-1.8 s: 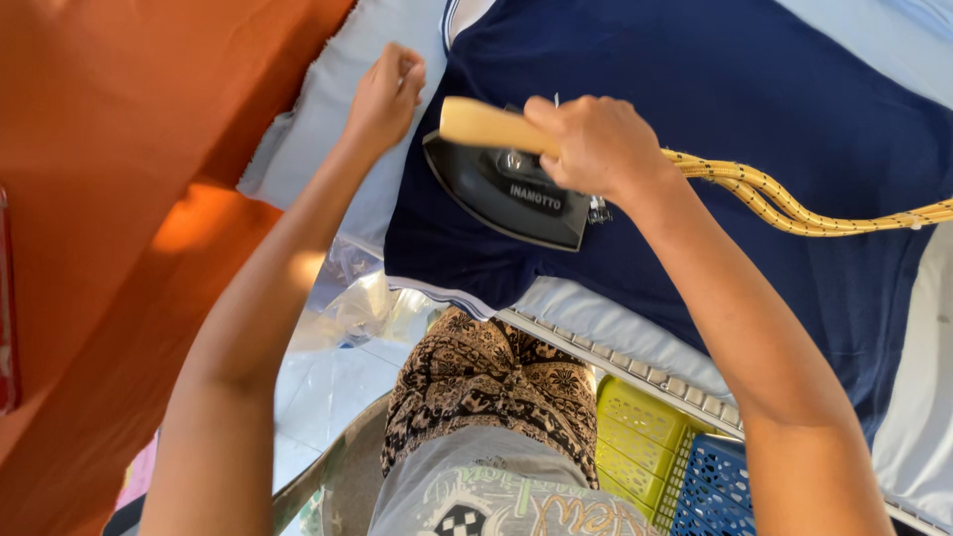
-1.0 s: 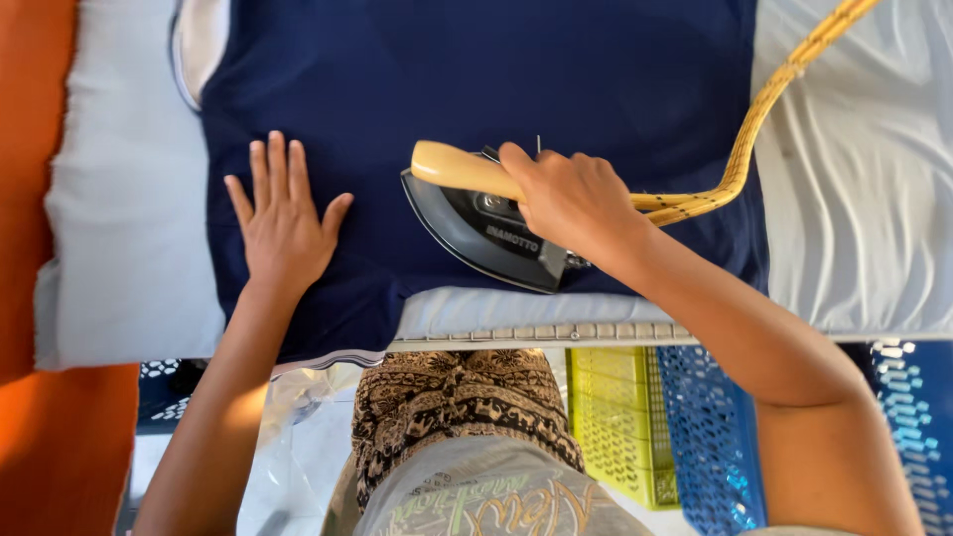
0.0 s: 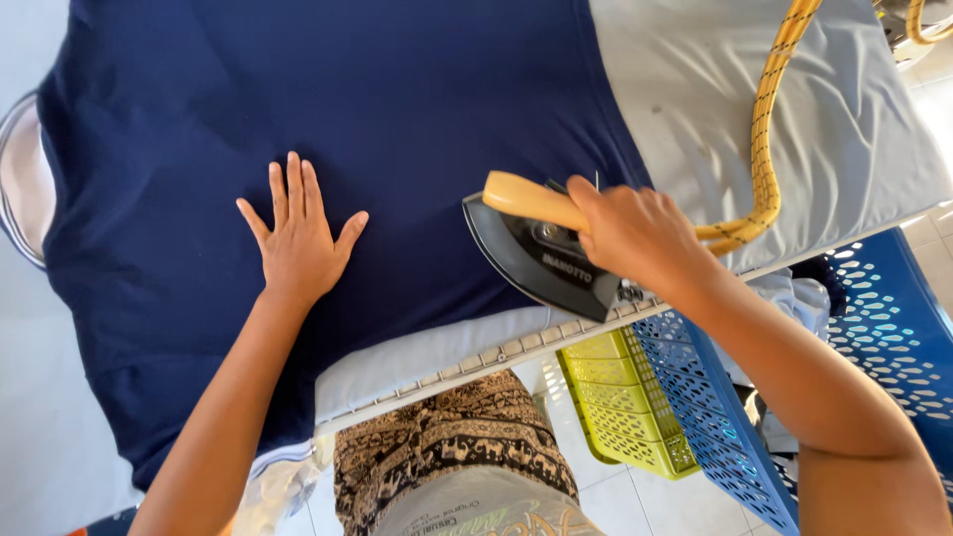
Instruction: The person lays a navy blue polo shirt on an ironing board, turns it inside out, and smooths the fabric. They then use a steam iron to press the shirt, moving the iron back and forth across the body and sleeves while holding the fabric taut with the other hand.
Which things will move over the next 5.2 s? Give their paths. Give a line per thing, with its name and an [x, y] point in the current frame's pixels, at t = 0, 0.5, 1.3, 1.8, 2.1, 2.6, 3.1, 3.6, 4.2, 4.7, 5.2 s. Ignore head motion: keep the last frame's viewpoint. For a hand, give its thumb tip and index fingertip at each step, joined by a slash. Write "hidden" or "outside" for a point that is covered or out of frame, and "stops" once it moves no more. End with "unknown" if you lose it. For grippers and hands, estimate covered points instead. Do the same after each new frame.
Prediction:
black steam iron with wooden handle: [545, 246] [619, 116] [588, 192] [575, 138] [576, 45] [571, 67] [580, 2] [545, 119] [497, 112] [468, 43] [404, 80]
left hand: [365, 216]/[300, 165] [636, 279]/[608, 269] [503, 181]/[488, 177] [416, 144]/[354, 94] [419, 142]/[359, 94] [418, 139]/[357, 89] [418, 136]/[357, 86] [406, 143]/[347, 91] [252, 146]/[185, 92] [265, 146]/[203, 96] [199, 143]/[149, 88]
right hand: [583, 232]/[588, 205] [654, 85]/[666, 61] [628, 180]/[623, 150] [599, 112]/[619, 92] [611, 9]/outside [604, 41]/[603, 6] outside [572, 87]/[573, 61] [520, 92]/[528, 60] [466, 4]/outside [409, 41]/outside

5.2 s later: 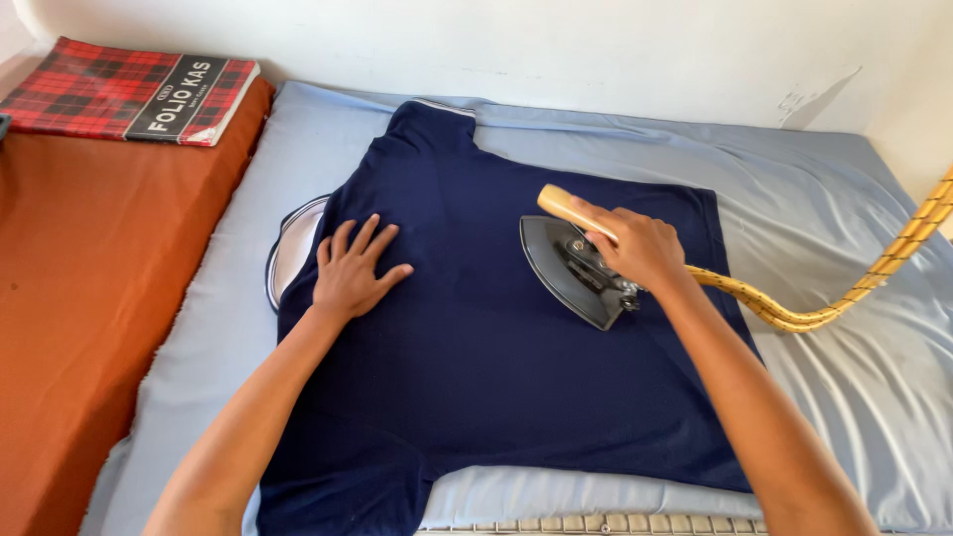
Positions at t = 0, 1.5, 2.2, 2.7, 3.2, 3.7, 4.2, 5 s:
black steam iron with wooden handle: [578, 261] [515, 194] [480, 224] [443, 196] [446, 186] [525, 192] [524, 252] [506, 295]
left hand: [415, 269]/[396, 226] [401, 265]/[380, 226] [401, 263]/[374, 223] [398, 264]/[361, 219] [397, 262]/[365, 220] [392, 258]/[358, 220] [395, 261]/[361, 221] [336, 289]/[326, 250]
right hand: [590, 236]/[577, 201] [506, 169]/[502, 116] [497, 194]/[462, 155] [447, 180]/[406, 126] [456, 157]/[422, 112] [534, 164]/[518, 115] [529, 228]/[511, 178] [500, 266]/[476, 225]

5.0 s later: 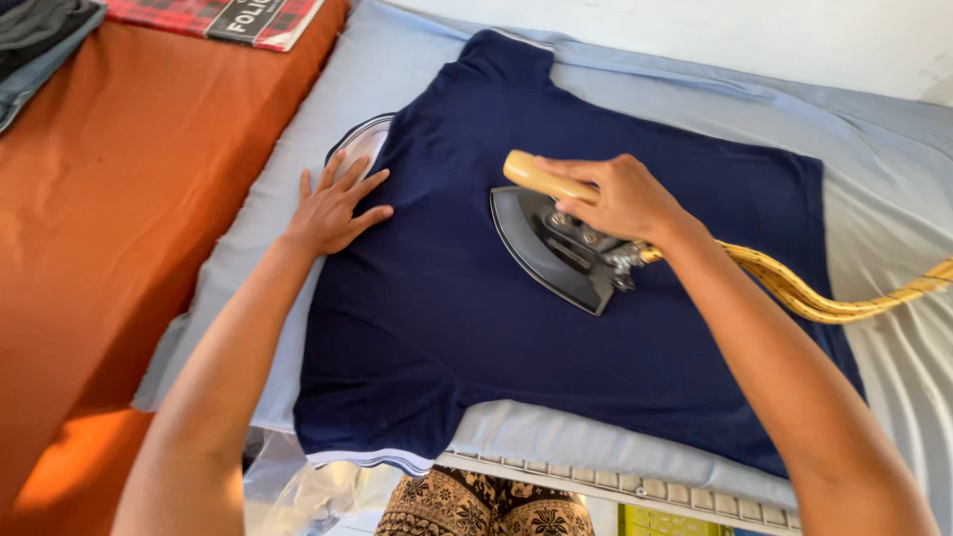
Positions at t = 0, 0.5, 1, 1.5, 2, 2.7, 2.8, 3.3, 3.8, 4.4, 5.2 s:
black steam iron with wooden handle: [560, 238] [459, 294] [419, 313] [421, 300] [485, 354] [634, 290] [647, 315] [743, 316] [802, 290] [790, 370] [798, 373]
left hand: [390, 212]/[385, 173] [358, 199]/[356, 195] [324, 181]/[326, 168] [358, 201]/[347, 189] [386, 214]/[366, 190] [537, 297]/[515, 234] [536, 300]/[516, 240] [553, 298]/[534, 250] [804, 481]/[819, 452] [749, 511]/[752, 507] [602, 308]/[584, 248]
right hand: [559, 208]/[541, 160] [456, 272]/[417, 238] [408, 285]/[368, 248] [414, 273]/[375, 243] [478, 333]/[436, 301] [646, 250]/[637, 201] [652, 278]/[642, 228] [761, 286]/[767, 235] [826, 255]/[837, 210] [802, 361]/[788, 309] [828, 356]/[819, 311]

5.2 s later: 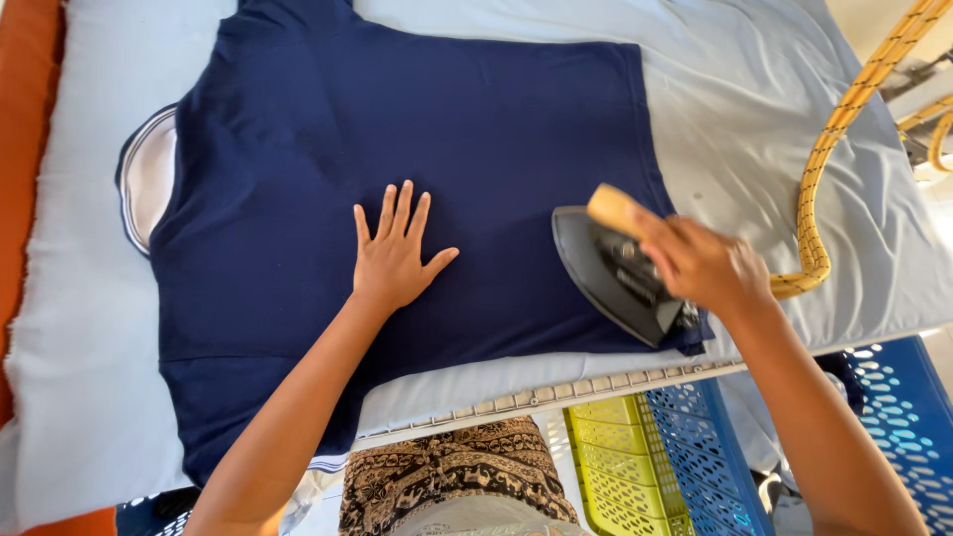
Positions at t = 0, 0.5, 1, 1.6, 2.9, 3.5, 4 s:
black steam iron with wooden handle: [625, 268] [644, 209] [643, 231] [631, 169] [591, 106] [516, 141] [502, 101]
left hand: [454, 252]/[421, 193] [458, 254]/[426, 196] [456, 250]/[424, 192] [429, 214]/[392, 164] [384, 168]/[341, 124] stops
right hand: [646, 245]/[631, 208] [654, 175]/[660, 126] [662, 205]/[670, 154] [645, 144]/[638, 96] [601, 69]/[609, 22] [523, 111]/[501, 71] [497, 60]/[481, 19]

